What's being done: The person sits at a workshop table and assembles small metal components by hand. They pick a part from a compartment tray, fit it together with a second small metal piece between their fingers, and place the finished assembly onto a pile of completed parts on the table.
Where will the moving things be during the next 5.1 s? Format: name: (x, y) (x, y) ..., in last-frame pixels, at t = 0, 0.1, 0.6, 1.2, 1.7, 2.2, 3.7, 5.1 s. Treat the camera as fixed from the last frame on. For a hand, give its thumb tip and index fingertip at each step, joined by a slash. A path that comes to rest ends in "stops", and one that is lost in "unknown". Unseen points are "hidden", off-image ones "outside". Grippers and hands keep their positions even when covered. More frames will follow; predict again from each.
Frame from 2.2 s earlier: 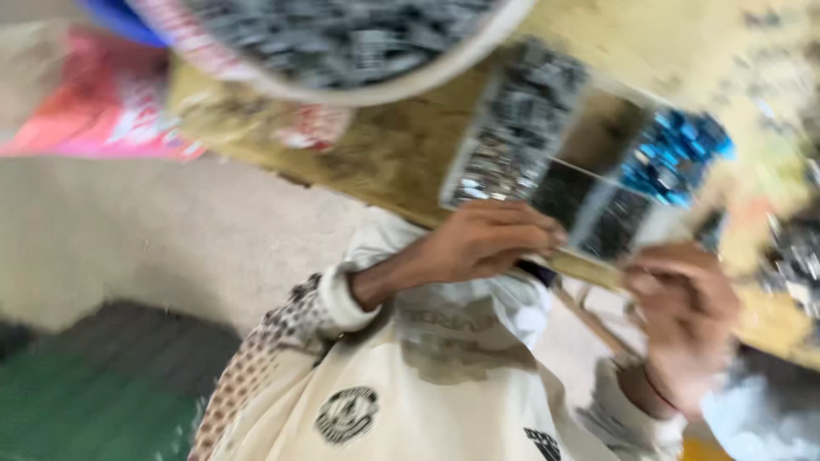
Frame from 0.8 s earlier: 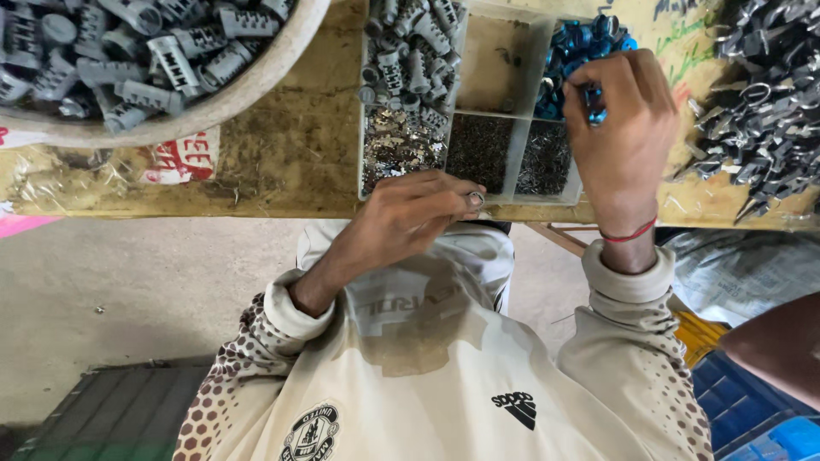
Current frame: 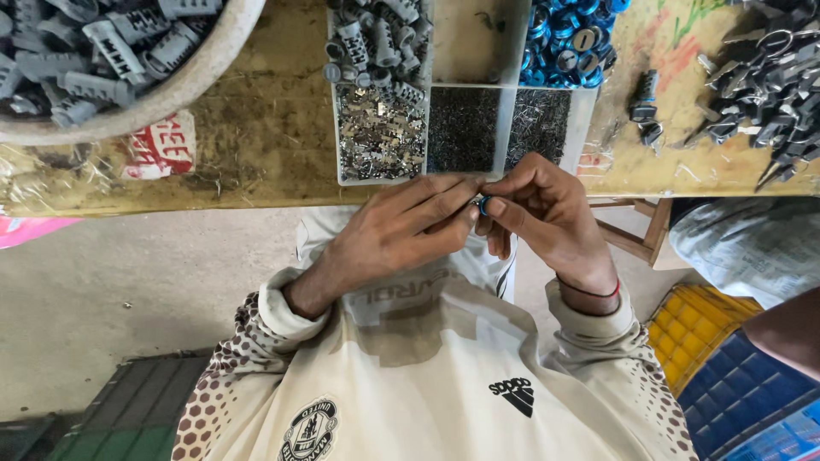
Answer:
grey lock cylinder: (471, 202) (471, 203) (471, 189) (464, 217) (482, 217) (473, 214) hidden hidden
blue metal cap: (480, 202) (481, 203) (480, 189) (470, 217) (491, 219) (477, 214) hidden hidden
keys on ring with lock cylinder: (646, 108) (646, 108) (646, 108) (646, 108) (659, 119) (491, 187) hidden hidden
left hand: (455, 229)/(454, 220) (454, 226)/(455, 218) (459, 211)/(458, 198) (464, 228)/(476, 196) (487, 223)/(494, 197) (477, 223)/(477, 192) (386, 175)/(375, 165) (460, 178)/(464, 168)
right hand: (499, 206)/(497, 198) (501, 201)/(499, 193) (498, 183)/(500, 178) (480, 216)/(492, 186) (657, 147)/(687, 135) (489, 219)/(524, 201) (464, 153)/(471, 142) (481, 165)/(480, 159)

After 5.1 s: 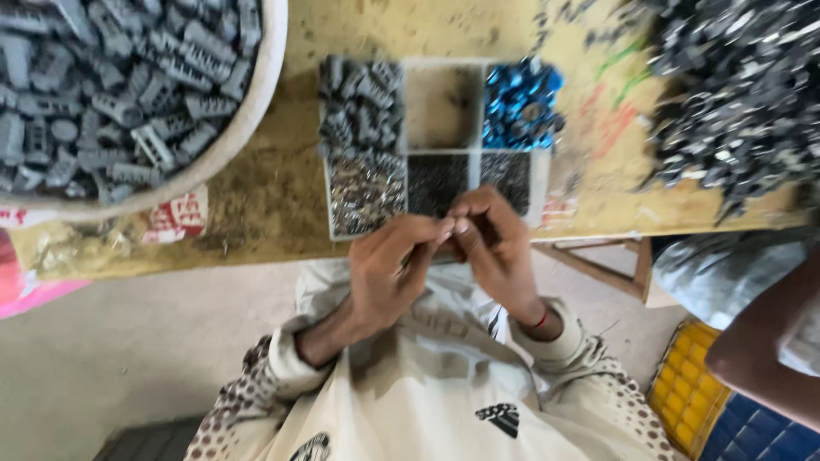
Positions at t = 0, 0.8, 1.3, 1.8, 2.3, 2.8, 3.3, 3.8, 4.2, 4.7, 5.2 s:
left hand: (439, 231)/(440, 223) (417, 222)/(415, 216) (429, 223)/(427, 219) (435, 215)/(442, 216) (441, 231)/(441, 227) (440, 251)/(441, 250) (430, 264)/(429, 258) (421, 269)/(424, 266) (429, 259)/(419, 259) (428, 260)/(414, 264) (436, 262)/(433, 256)
right hand: (458, 219)/(457, 214) (506, 192)/(510, 175) (507, 183)/(509, 179) (453, 226)/(460, 218) (462, 230)/(473, 218) (458, 255)/(453, 232) (446, 218)/(439, 202) (446, 260)/(446, 232) (456, 250)/(447, 245) (455, 255)/(448, 251) (512, 201)/(508, 179)

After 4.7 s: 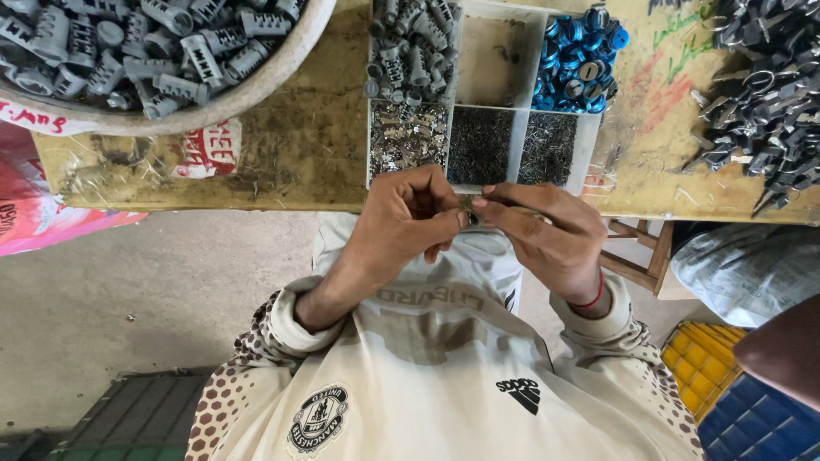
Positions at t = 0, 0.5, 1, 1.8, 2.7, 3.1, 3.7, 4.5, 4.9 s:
keys on ring with lock cylinder: hidden hidden hidden hidden hidden hidden (550, 228) (642, 173) (693, 143)
grey lock cylinder: (471, 214) (475, 207) (486, 207) (491, 217) (490, 209) (488, 206) (495, 214) (504, 234) hidden
blue metal cap: hidden hidden (600, 74) (492, 218) (500, 211) (497, 206) (504, 214) (511, 235) hidden
left hand: (463, 216)/(448, 219) (471, 218)/(471, 211) (477, 219)/(488, 211) (465, 240)/(474, 230) (494, 221)/(504, 194) (491, 214)/(502, 188) (494, 220)/(502, 195) (498, 244)/(513, 210) (460, 209)/(461, 171)
right hand: (492, 213)/(488, 206) (556, 162)/(556, 137) (586, 90)/(605, 73) (503, 224)/(509, 208) (596, 144)/(616, 125) (589, 159)/(598, 143) (556, 217)/(557, 204) (519, 227)/(528, 204) (618, 170)/(664, 128)

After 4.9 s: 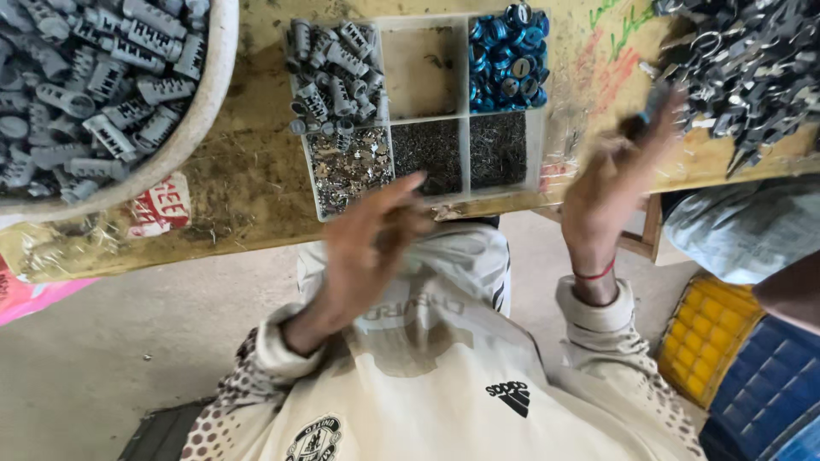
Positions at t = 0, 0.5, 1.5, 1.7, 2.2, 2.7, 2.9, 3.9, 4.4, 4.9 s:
keys on ring with lock cylinder: (641, 118) (571, 123) stops
left hand: (422, 218)/(416, 181) (367, 193)/(359, 186) (434, 202)/(439, 195) (439, 205)/(444, 198) (441, 217)/(447, 197) (435, 222)/(438, 212) (439, 224)/(443, 212) (437, 217)/(439, 209) (428, 236)/(431, 227) (409, 238)/(411, 235)
right hand: (574, 154)/(610, 106) (437, 180)/(442, 167) (471, 182)/(456, 185) (472, 189)/(459, 195) (464, 202)/(462, 198) (496, 177)/(499, 170) (509, 165)/(512, 160) (458, 220)/(462, 211) (440, 231)/(444, 221) (419, 192)/(420, 171)

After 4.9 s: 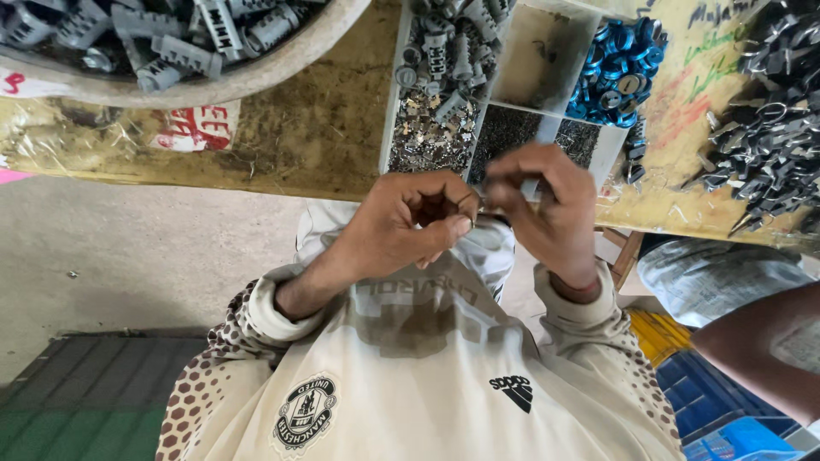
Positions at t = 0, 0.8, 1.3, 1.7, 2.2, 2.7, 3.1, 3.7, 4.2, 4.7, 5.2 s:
keys on ring with lock cylinder: (635, 151) (635, 151) (635, 151) (635, 151) (635, 151) (635, 151) (635, 151) (676, 191) (497, 195) hidden hidden
grey lock cylinder: (450, 106) (494, 216) (498, 205) (504, 219) (513, 208) (521, 217) (514, 234) (527, 234) (498, 220) hidden hidden
blue metal cap: hidden hidden hidden hidden (547, 189) (517, 216) (509, 234) (525, 233) (500, 219) hidden hidden
left hand: (465, 227)/(467, 224) (473, 220)/(469, 214) (478, 206)/(475, 198) (485, 229)/(489, 215) (480, 223)/(500, 214) (488, 235)/(499, 223) (503, 241)/(516, 213) (514, 241)/(532, 217) (498, 235)/(501, 207) (435, 177)/(427, 172) (425, 166)/(416, 162)
right hand: (480, 181)/(492, 161) (496, 207)/(500, 195) (507, 209)/(508, 201) (586, 145)/(599, 124) (546, 208)/(551, 185) (525, 220)/(529, 208) (513, 229)/(522, 201) (650, 196)/(674, 189) (487, 249)/(527, 195) (542, 179)/(551, 158) (498, 176)/(503, 151)

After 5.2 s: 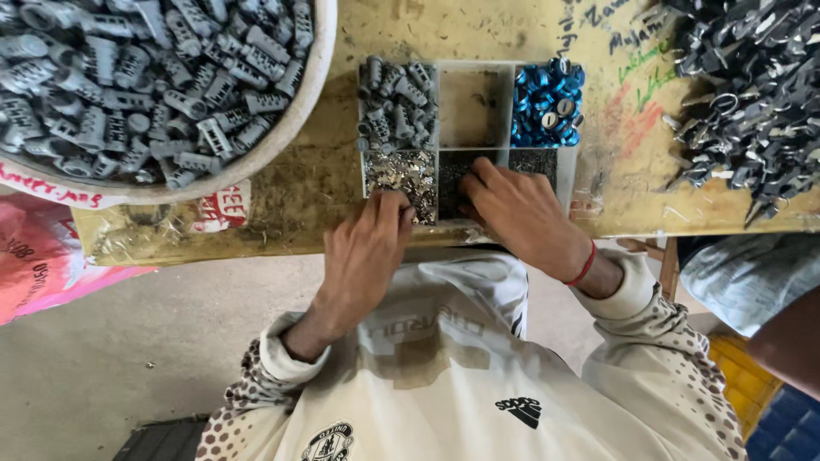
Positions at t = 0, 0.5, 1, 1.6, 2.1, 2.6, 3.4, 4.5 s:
left hand: (408, 213)/(399, 211) (399, 219)/(411, 201) (399, 219)/(408, 203) (463, 240)/(470, 222) (458, 245)/(461, 234) (469, 240)/(474, 226) (480, 250)/(482, 237) (475, 246)/(475, 236)
right hand: (478, 210)/(476, 188) (479, 205)/(474, 194) (483, 208)/(481, 205) (484, 238)/(483, 232) (518, 217)/(520, 206) (539, 192)/(542, 181) (556, 195)/(559, 189) (491, 252)/(500, 239)

